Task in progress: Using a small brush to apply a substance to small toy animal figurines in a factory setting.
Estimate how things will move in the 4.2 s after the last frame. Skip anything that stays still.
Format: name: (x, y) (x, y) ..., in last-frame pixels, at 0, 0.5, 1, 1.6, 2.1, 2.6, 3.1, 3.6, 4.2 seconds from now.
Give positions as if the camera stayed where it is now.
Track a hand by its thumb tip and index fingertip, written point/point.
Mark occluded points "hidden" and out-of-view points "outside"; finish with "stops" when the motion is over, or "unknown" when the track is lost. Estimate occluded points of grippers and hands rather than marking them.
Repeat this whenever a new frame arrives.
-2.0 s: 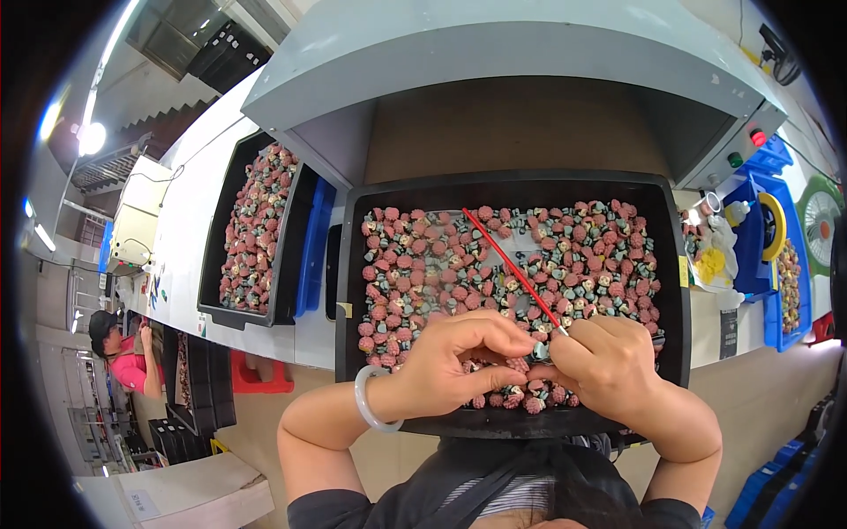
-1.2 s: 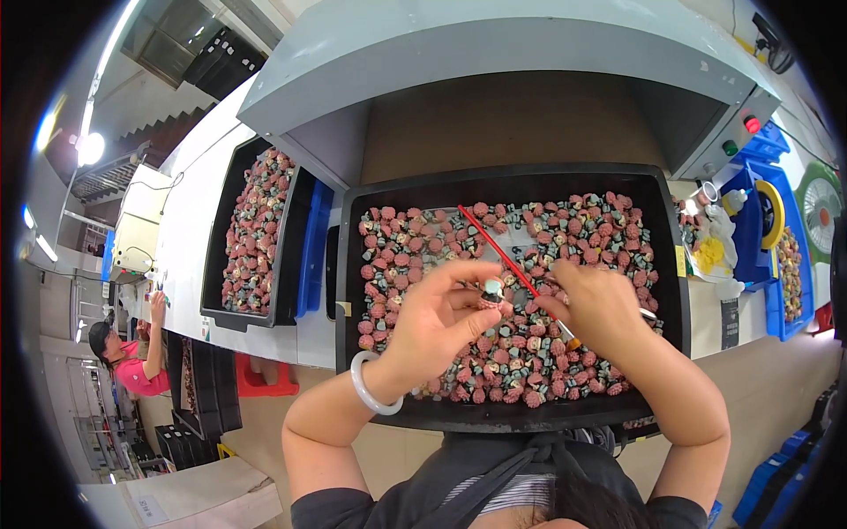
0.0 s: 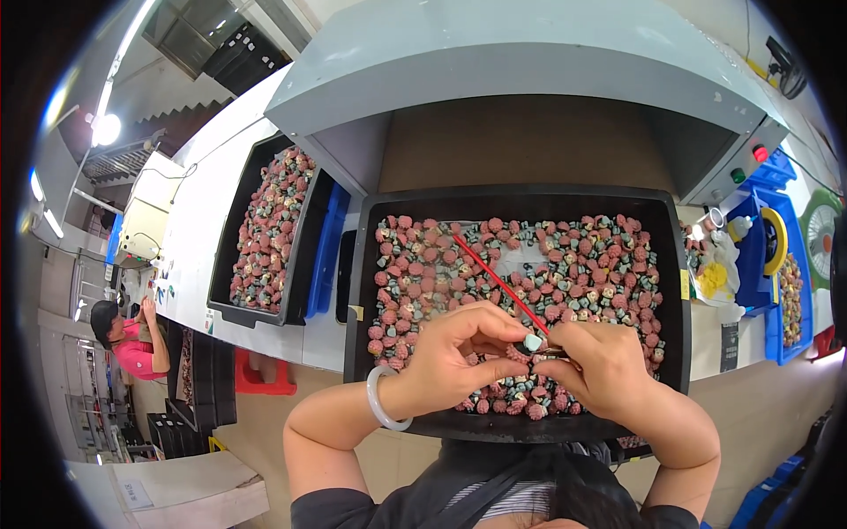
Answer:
left hand: (516, 373)/(518, 337) (518, 384)/(520, 350) (519, 380)/(517, 356) stops

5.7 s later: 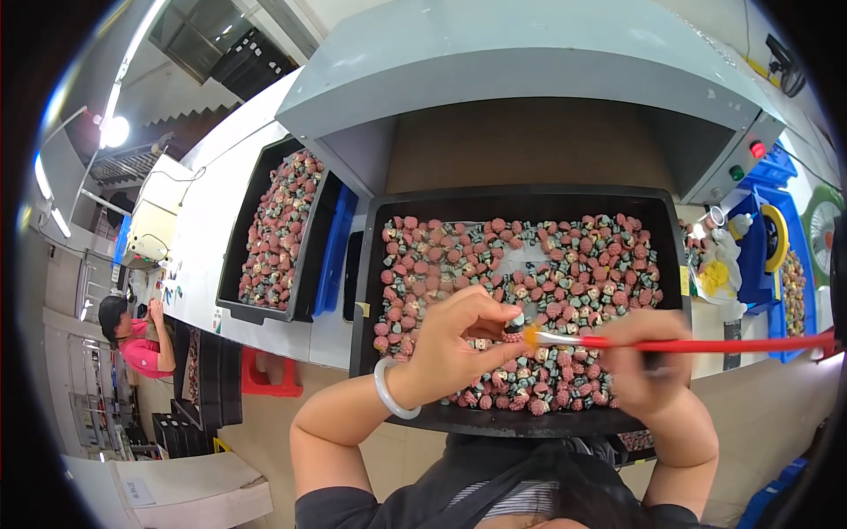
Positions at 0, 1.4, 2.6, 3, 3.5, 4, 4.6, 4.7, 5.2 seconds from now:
red-handled brush: (675, 345) (522, 289) stops
pink and teal figurine: (515, 325) (523, 348) (524, 355) (525, 356) (526, 357) (524, 360) stops
slim metal craft knife: (650, 358) (592, 343) (592, 349) stops
left hand: (517, 351)/(516, 315) (521, 379)/(526, 330) (519, 385)/(528, 338) (518, 386)/(528, 339) (520, 381)/(531, 341) (518, 390)/(527, 346) (517, 388)/(524, 345) (517, 388)/(525, 346) (515, 391)/(529, 350)
right hand: (612, 326)/(614, 327) (535, 362)/(567, 353) (535, 368)/(566, 361) stops

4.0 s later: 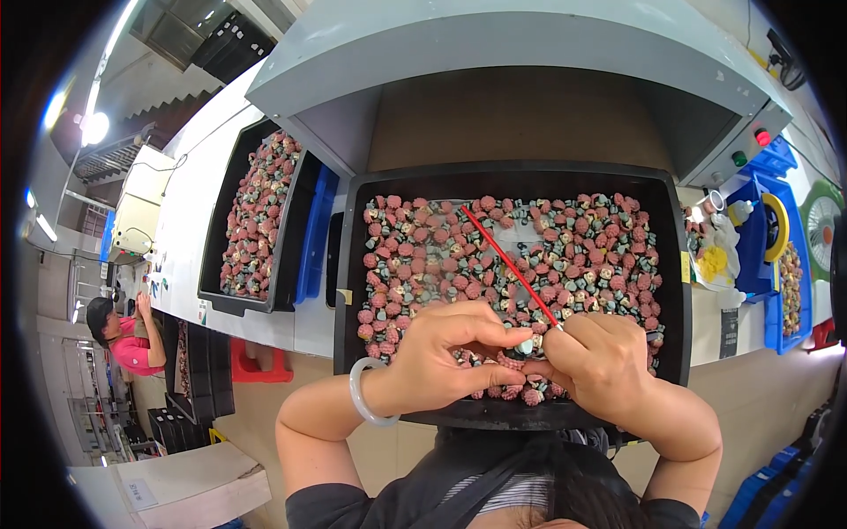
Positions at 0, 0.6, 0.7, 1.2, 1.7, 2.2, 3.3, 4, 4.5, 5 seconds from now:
red-handled brush: (516, 274) (516, 274) (516, 274) (516, 274) (516, 274) (516, 274) (674, 357) (519, 277) stops
pink and teal figurine: (519, 352) (517, 352) (517, 351) (518, 357) (520, 360) (523, 366) (506, 327) (518, 341) (520, 352) (523, 361)
slim metal craft knife: (592, 343) (592, 344) (592, 344) (594, 344) (602, 343) (602, 345) (588, 364) (572, 347) hidden hidden
left hand: (512, 384)/(522, 337) (511, 382)/(519, 336) (511, 381)/(520, 337) (509, 385)/(524, 342) (514, 386)/(537, 339) (512, 392)/(535, 350) (520, 350)/(503, 322) (512, 365)/(521, 325) (516, 383)/(525, 337) (517, 389)/(527, 346)

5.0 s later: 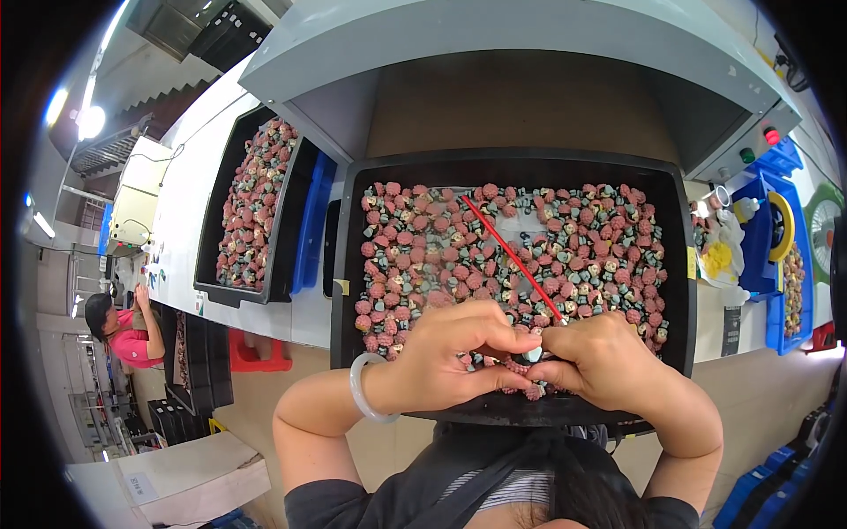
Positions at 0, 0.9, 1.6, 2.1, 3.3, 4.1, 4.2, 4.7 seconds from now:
pink and teal figurine: (527, 357) (525, 355) (531, 348) (518, 271) (539, 308) (568, 324) (566, 319) (563, 334)
piece of yellow tape: hidden hidden hidden hidden (777, 269) (582, 315) (572, 308) hidden
left hand: (520, 387)/(532, 342) (520, 384)/(533, 340) (524, 378)/(538, 335) (521, 294)/(530, 263) (537, 322)/(538, 287) (557, 342)/(557, 307) (562, 346)/(563, 312) (553, 348)/(551, 302)
right hand: (531, 380)/(557, 356) (527, 379)/(548, 358) (534, 367)/(554, 354) (630, 363)/(636, 351) (777, 281)/(783, 279) (578, 339)/(577, 277) (563, 333)/(563, 289) (550, 357)/(558, 310)

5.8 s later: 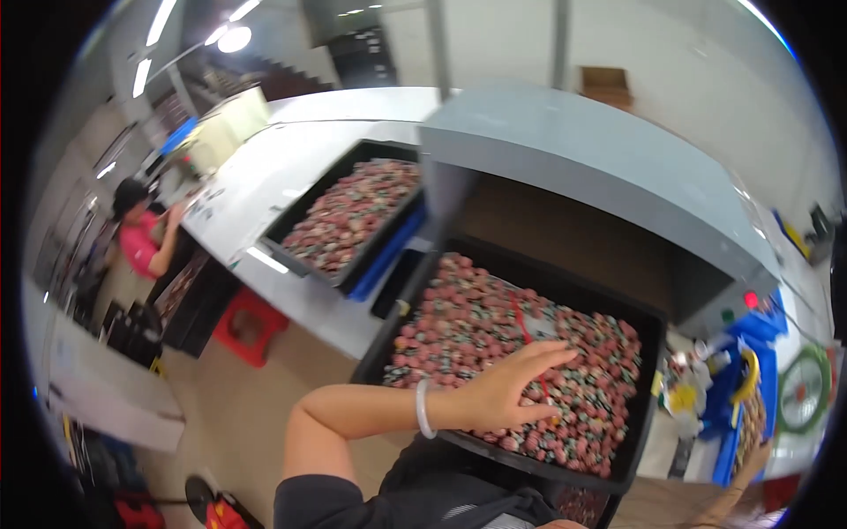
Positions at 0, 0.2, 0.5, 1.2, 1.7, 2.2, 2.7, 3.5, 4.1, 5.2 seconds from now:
pink and teal figurine: hidden hidden hidden hidden hidden hidden hidden hidden (526, 329) (541, 373)
left hand: (549, 411)/(571, 352) (466, 268)/(438, 209) (349, 151)/(333, 141) (489, 304)/(492, 299) (494, 305)/(500, 297) (486, 298)/(494, 292) (507, 314)/(505, 311) (503, 338)/(511, 334) (528, 343)/(532, 335) (532, 359)/(535, 344)
right hand: (759, 437)/(764, 440) (756, 430)/(762, 426) (754, 406)/(755, 405) (550, 399)/(555, 390) (550, 402)/(556, 393) (550, 400)/(555, 393) (569, 377)/(563, 369) (542, 391)/(534, 400) (561, 366)/(554, 369) (524, 396)/(538, 359)

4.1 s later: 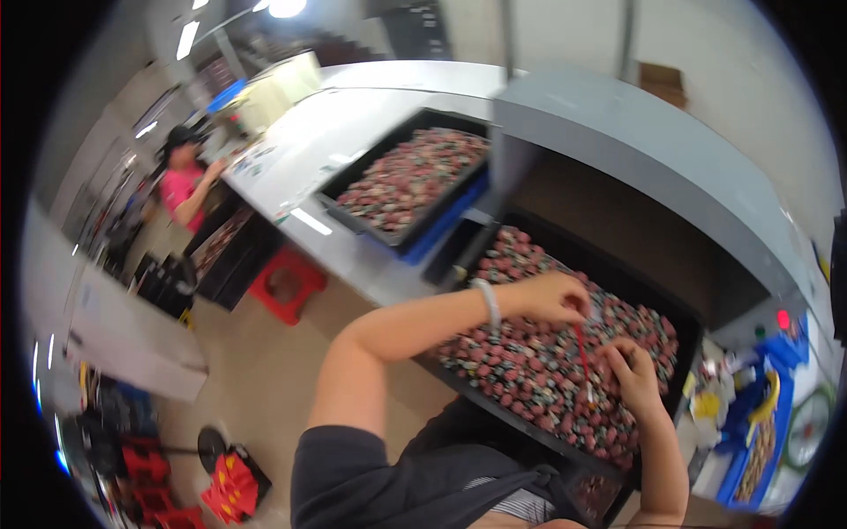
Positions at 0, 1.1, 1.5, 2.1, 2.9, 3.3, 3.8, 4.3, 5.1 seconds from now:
red-handled brush: (584, 354) (584, 354) (584, 354) (584, 354) (584, 354) (584, 354) (688, 393) (632, 312) (574, 309)
pink and teal figurine: (582, 311) (595, 354) (589, 340) (590, 356) (604, 329) (599, 329) (594, 336) (592, 329) (599, 336)
slim metal craft knife: hidden (620, 367) (644, 361) (636, 357) hidden hidden hidden hidden hidden
left hand: (583, 325)/(586, 318) (590, 338)/(593, 325) (586, 339)/(597, 327) (580, 375)/(605, 344) (600, 344)/(608, 322) (596, 344)/(605, 322) (585, 349)/(597, 325) (587, 340)/(597, 315) (594, 346)/(602, 333)
right hand: (611, 352)/(605, 354) (576, 374)/(594, 339) (613, 364)/(624, 339) (625, 355)/(620, 348) (598, 371)/(611, 359) (595, 380)/(605, 369) (645, 371)/(643, 360) (619, 373)/(625, 368) (606, 373)/(620, 379)

